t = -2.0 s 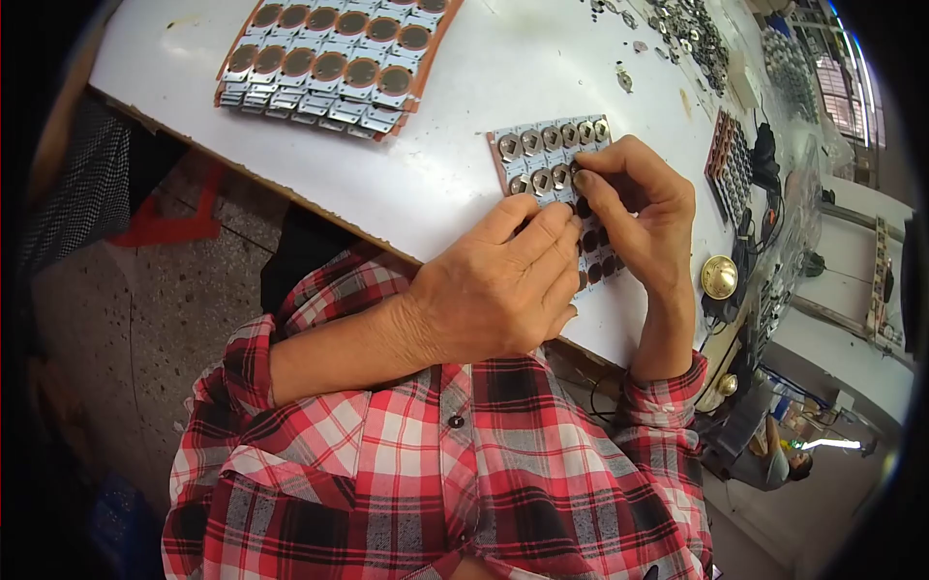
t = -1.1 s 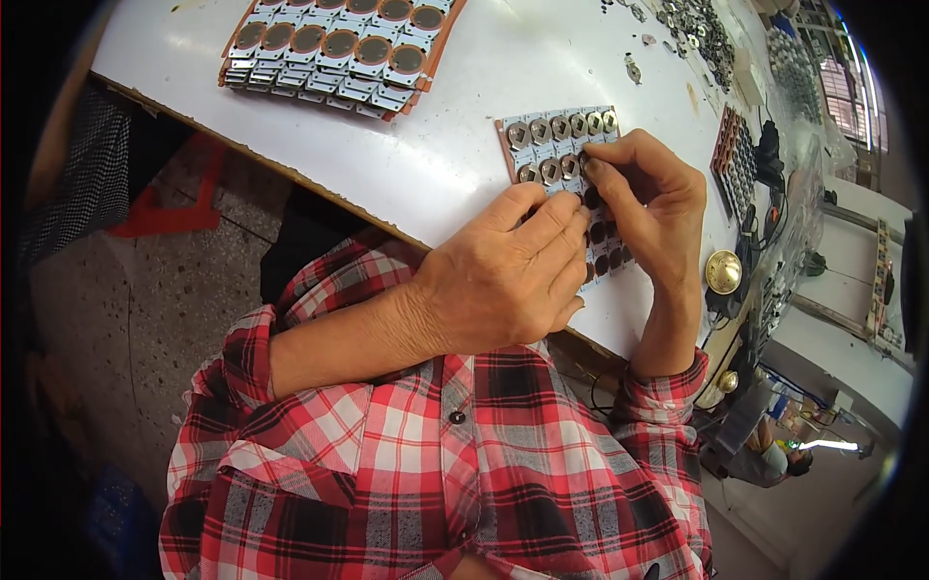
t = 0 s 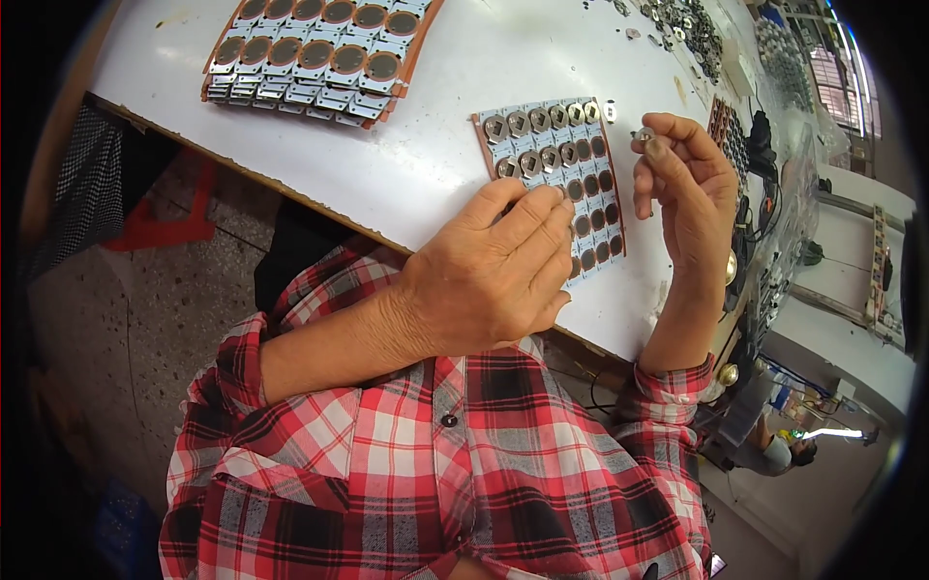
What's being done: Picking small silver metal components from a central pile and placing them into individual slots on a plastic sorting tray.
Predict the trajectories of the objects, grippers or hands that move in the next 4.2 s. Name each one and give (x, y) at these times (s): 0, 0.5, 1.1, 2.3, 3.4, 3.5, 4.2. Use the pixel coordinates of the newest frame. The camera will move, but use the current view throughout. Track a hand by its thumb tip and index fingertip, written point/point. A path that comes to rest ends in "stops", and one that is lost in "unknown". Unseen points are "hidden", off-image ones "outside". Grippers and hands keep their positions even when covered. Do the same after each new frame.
small silver metal clip: (643, 138) (601, 145) (590, 148) (582, 147) stops
small silver metal clip: (610, 112) (610, 112) (610, 112) (610, 112) (604, 141) (605, 142) (624, 149)
right hand: (654, 140)/(644, 118) (606, 150)/(602, 133) (597, 149)/(595, 131) (622, 134)/(617, 111) (605, 146)/(609, 138) (607, 143)/(611, 133) (619, 144)/(618, 126)

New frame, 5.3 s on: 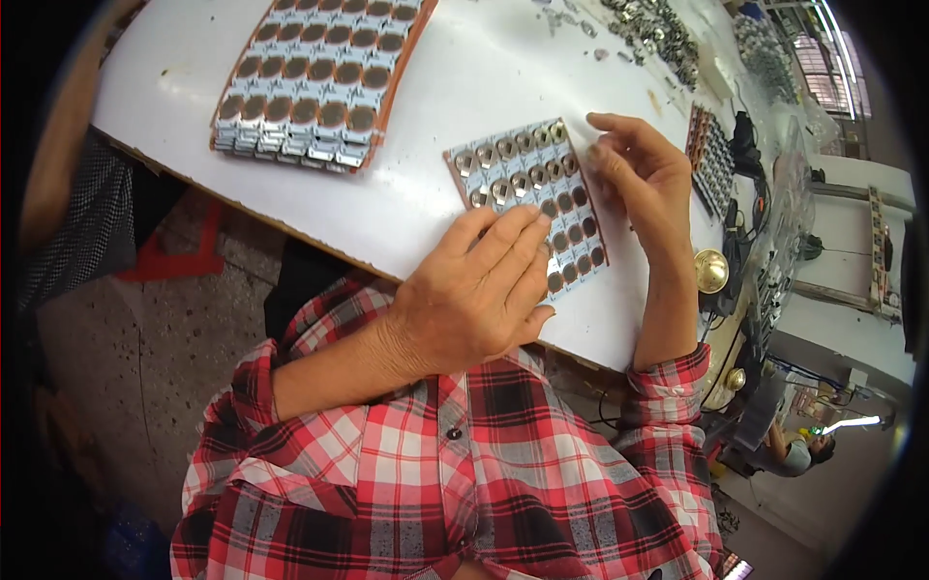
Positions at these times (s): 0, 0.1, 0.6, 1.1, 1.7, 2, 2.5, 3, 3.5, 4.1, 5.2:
light blue slotted tray with orange edges: (533, 216) (533, 216) (533, 216) (533, 216) (549, 196) (560, 206) (558, 200) (548, 242) stops
small silver metal clip: hidden hidden (612, 97) (634, 141) (601, 165) (585, 179) (540, 205) (527, 214) (491, 253) stops
bunch of silver metal clips: hidden hidden hidden hidden hidden hidden hidden hidden hidden outside (588, 71)
left hand: (532, 307)/(539, 251) (530, 298)/(537, 246) (523, 289)/(530, 242) (549, 294)/(560, 235) (526, 286)/(526, 232) (536, 307)/(541, 247) (533, 299)/(537, 269) (531, 303)/(539, 273) (535, 295)/(532, 264) (540, 310)/(554, 237) (533, 297)/(526, 262)
right hand: (592, 146)/(586, 125) (620, 93)/(616, 75) (613, 100)/(614, 86) (633, 136)/(618, 120) (602, 166)/(592, 143) (592, 178)/(575, 163) (553, 209)/(549, 193) (547, 214)/(544, 201) (562, 187)/(557, 167) outside (587, 55)/(596, 32)

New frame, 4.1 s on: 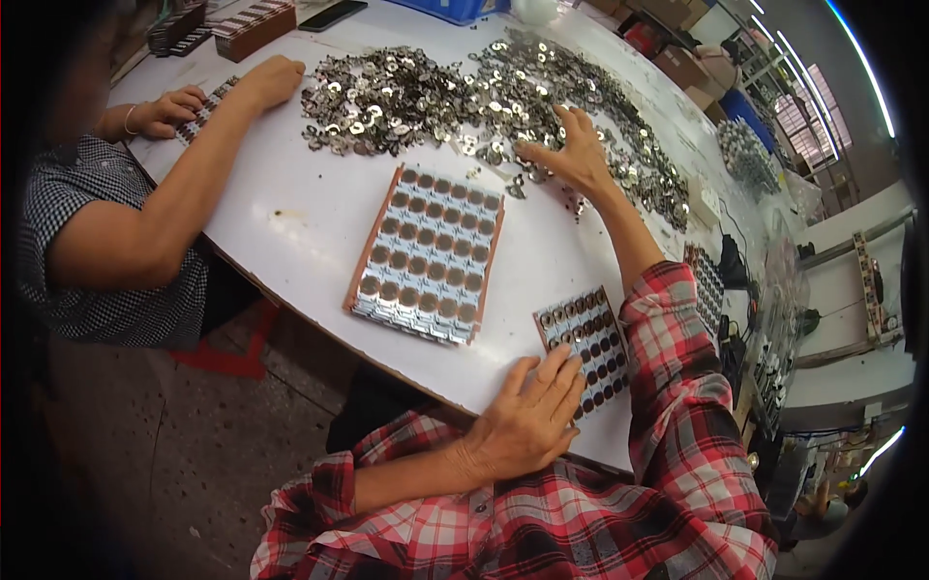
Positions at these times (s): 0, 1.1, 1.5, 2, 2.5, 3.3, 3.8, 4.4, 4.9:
bunch of silver metal clips: (559, 167) (599, 237) (584, 269) (593, 289) (602, 286) (626, 285) stops
small silver metal clip: hidden hidden hidden hidden hidden (608, 333) (594, 319) (591, 325) (581, 339)
left hand: (569, 433)/(578, 379) (563, 424)/(558, 399) (555, 407)/(552, 391) (553, 404)/(540, 395) (548, 406)/(539, 406) (554, 308)/(542, 268) (556, 325)/(545, 278) (531, 405)/(540, 357) (544, 379)/(542, 328)
right hand: (518, 153)/(557, 108) (597, 225)/(603, 201) (592, 240)/(592, 226) (617, 261)/(616, 250) (579, 288)/(585, 263) (618, 321)/(614, 300) (606, 321)/(603, 310) (603, 329)/(596, 321) (594, 342)/(588, 332)

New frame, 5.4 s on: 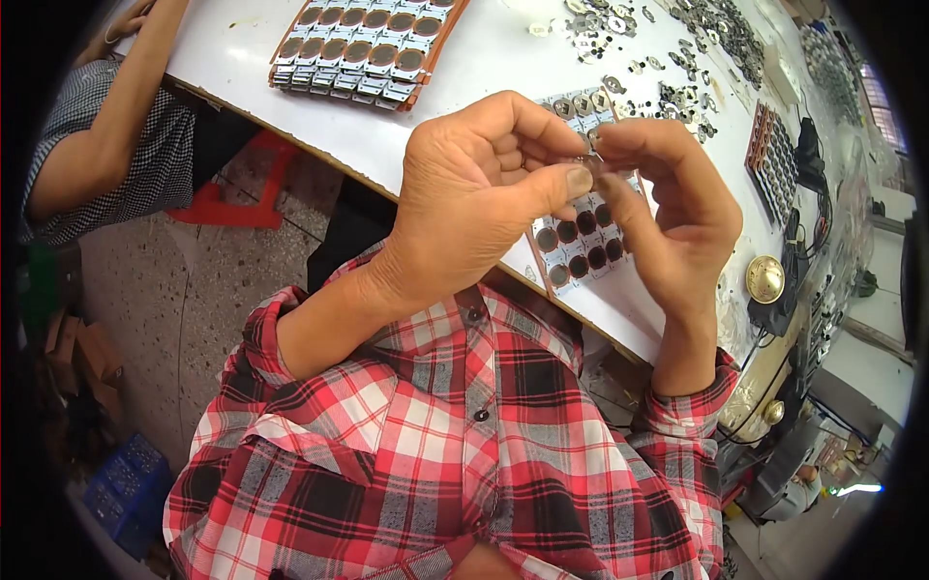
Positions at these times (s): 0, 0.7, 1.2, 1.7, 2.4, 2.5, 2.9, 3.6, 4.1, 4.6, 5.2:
small silver metal clip: (591, 164) (564, 189) (559, 194) (560, 193) (540, 193) stops
small silver metal clip: hidden hidden hidden hidden (623, 109) (625, 107) (636, 123) (644, 106) (589, 163) (559, 181) (560, 187)
left hand: (582, 173)/(575, 141) (527, 231)/(534, 153) (539, 251)/(554, 153) (543, 248)/(557, 156) (543, 238)/(526, 163) (543, 236)/(526, 164) (537, 233)/(528, 162) (521, 230)/(513, 162) (537, 243)/(548, 153) (542, 241)/(547, 147) (540, 243)/(549, 155)
right hand: (604, 180)/(607, 148) (578, 192)/(577, 165) (581, 197)/(579, 179) (578, 195)/(576, 182) (633, 118)/(634, 103) (638, 114)/(640, 102) (653, 125)/(650, 116) (656, 113)/(640, 97) (601, 164)/(594, 145) (573, 184)/(572, 169) (578, 192)/(578, 183)

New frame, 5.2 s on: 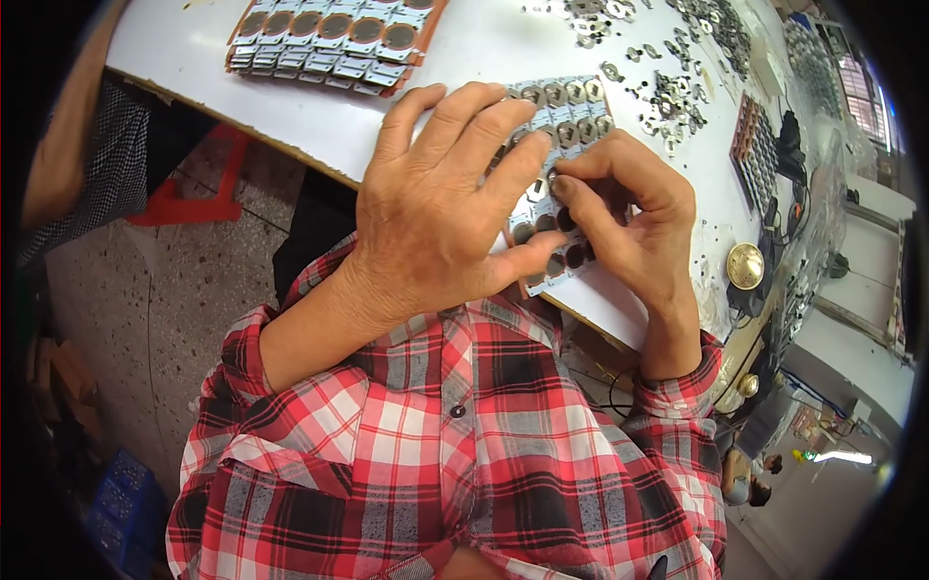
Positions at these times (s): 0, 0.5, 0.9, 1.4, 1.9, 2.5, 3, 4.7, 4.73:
small silver metal clip: hidden hidden hidden (646, 130) (609, 155) (609, 155) (607, 154) (582, 162) (581, 162)
right hand: (569, 181)/(570, 172) (567, 183)/(569, 170) (569, 191)/(567, 174) (660, 146)/(658, 128) (694, 164)/(675, 156) (652, 170)/(655, 150) (625, 164)/(632, 156) (588, 171)/(591, 153) (588, 171)/(592, 152)

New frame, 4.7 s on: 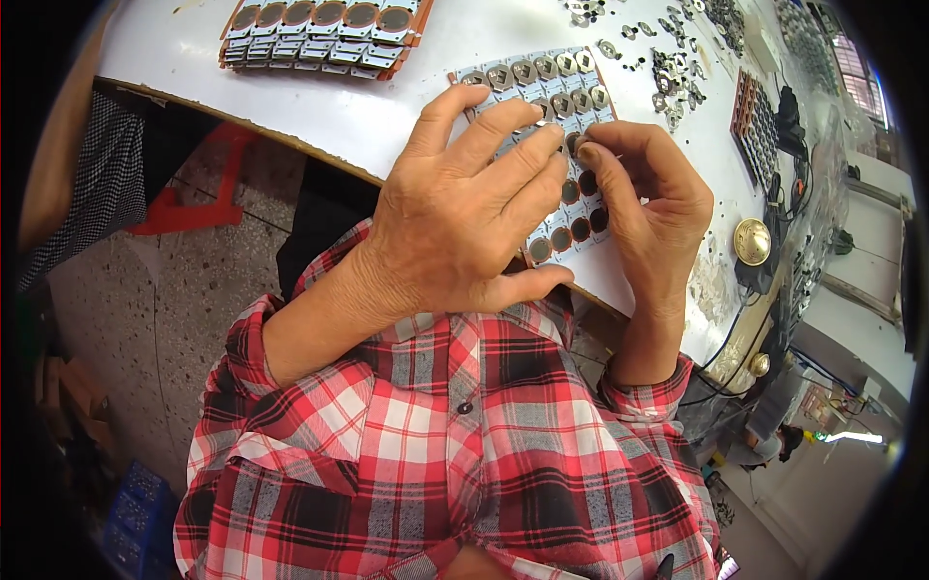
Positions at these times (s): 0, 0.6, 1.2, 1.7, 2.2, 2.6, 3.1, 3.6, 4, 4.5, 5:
small silver metal clip: (584, 142) (573, 164) (600, 162) (574, 144) stops
small silver metal clip: hidden hidden hidden hidden hidden (650, 159) (658, 151) (632, 149) (609, 144) (607, 134) (603, 137)
left hand: (563, 273)/(551, 168) (554, 258)/(556, 163) (559, 259)/(550, 175) (558, 263)/(559, 164) (564, 262)/(557, 166) (563, 253)/(555, 161) (560, 253)/(553, 160) (562, 255)/(556, 161) (565, 256)/(553, 162) (564, 259)/(554, 161) (560, 259)/(571, 168)
right hand: (591, 151)/(593, 132) (577, 181)/(587, 162) (613, 171)/(614, 158) (600, 146)/(592, 135) (588, 147)/(583, 130) (691, 145)/(691, 128) (658, 166)/(664, 159) (640, 159)/(641, 151) (609, 146)/(615, 141) (619, 131)/(616, 109) (607, 140)/(607, 124)

